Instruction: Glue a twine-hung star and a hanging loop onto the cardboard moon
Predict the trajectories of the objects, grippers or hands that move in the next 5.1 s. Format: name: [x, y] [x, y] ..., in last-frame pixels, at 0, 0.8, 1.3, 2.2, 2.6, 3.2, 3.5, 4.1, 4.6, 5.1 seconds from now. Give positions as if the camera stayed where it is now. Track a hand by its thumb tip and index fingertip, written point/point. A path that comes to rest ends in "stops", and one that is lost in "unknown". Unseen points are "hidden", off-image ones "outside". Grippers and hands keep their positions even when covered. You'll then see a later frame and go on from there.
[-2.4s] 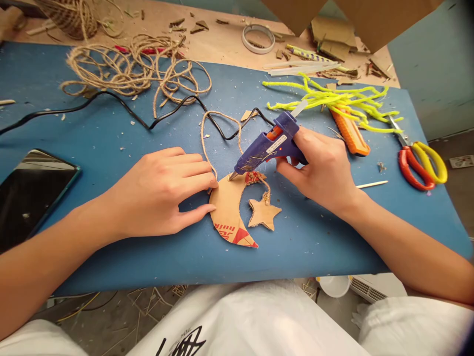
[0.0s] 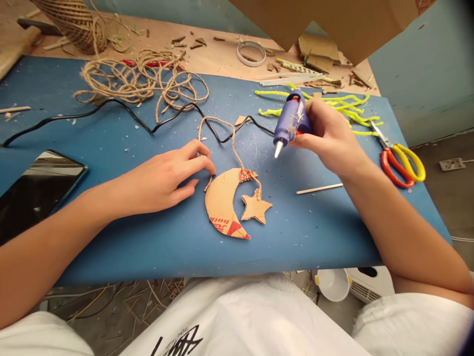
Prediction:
blue hot glue gun: [291, 118] [282, 148] [278, 147] stops
long wooden stick: [337, 186] [337, 186] [337, 186] [348, 157] [340, 151] [318, 135] [313, 134] [313, 131] [306, 133] [306, 135]
short twine piece for the hanging loop: [217, 120] [231, 122] [230, 123] [230, 122] stops
left hand: [195, 178]/[210, 175] [229, 154]/[219, 166] [229, 164]/[218, 169] [228, 167]/[217, 168] stops
right hand: [280, 139]/[286, 129] [283, 159]/[281, 145] [281, 156]/[278, 144] [337, 163]/[342, 164] unknown

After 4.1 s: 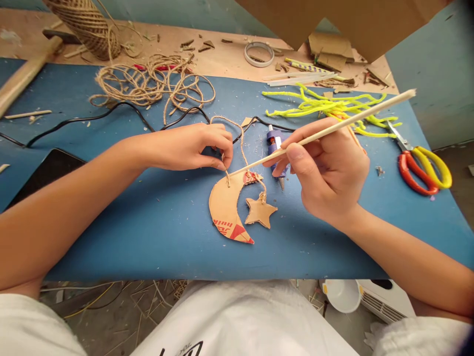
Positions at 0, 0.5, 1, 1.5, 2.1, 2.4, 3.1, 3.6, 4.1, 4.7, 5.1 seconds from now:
long wooden stick: [322, 133] [315, 135] [316, 136] [320, 137] [319, 136] [316, 139] [315, 139] [314, 139] [316, 138] [313, 138] [313, 136]

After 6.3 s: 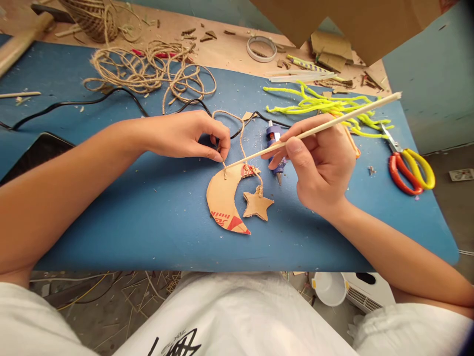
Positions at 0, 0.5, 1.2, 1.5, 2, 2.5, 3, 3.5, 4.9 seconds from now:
long wooden stick: [314, 131] [315, 132] [312, 131] [313, 131] [312, 134] [313, 134] [313, 135] [314, 135] [323, 127]
right hand: [289, 141]/[280, 144] [286, 143]/[280, 147] [288, 141]/[279, 146] [288, 143]/[280, 147] [285, 146]/[279, 151] [285, 147]/[277, 151] [282, 148]/[277, 154] [285, 149]/[275, 151] [294, 138]/[287, 141]

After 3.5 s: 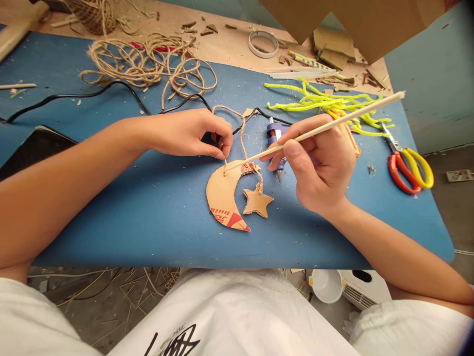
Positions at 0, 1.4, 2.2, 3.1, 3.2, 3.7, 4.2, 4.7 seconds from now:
long wooden stick: [316, 131] [326, 122] [360, 104] [364, 109] [365, 104] [361, 104] [357, 108] [365, 110]
right hand: [286, 144]/[276, 147] [297, 133]/[289, 137] [312, 123]/[304, 134] [319, 125]/[311, 131] [313, 124]/[306, 132] [313, 123]/[305, 131] [310, 129]/[299, 135] [319, 128]/[309, 130]

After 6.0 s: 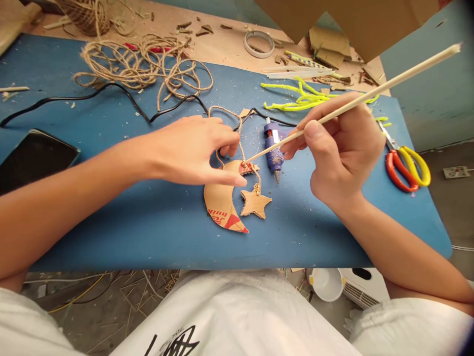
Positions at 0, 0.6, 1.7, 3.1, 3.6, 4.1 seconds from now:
long wooden stick: hidden hidden hidden [344, 101] [444, 150] outside
left hand: [237, 176]/[224, 161] [237, 180]/[223, 163] [237, 180]/[223, 163] [236, 180]/[223, 163] [236, 177]/[222, 165] [229, 182]/[219, 183]
right hand: [305, 124]/[297, 129] [315, 124]/[305, 119] [296, 141]/[289, 142] [323, 94]/[330, 116] unknown

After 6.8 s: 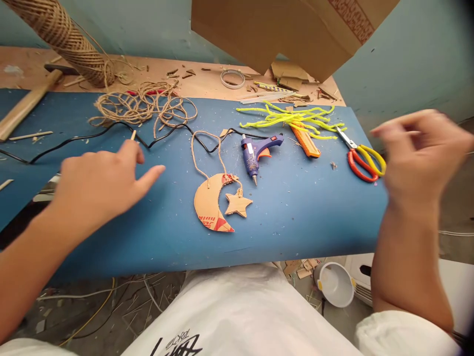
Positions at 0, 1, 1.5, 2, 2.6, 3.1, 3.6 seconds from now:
long wooden stick: [123, 161] [101, 168] stops
left hand: [160, 166]/[134, 163] [213, 212]/[204, 213] [211, 212]/[204, 216] stops
right hand: [349, 153]/[319, 162] [228, 179]/[232, 185] unknown

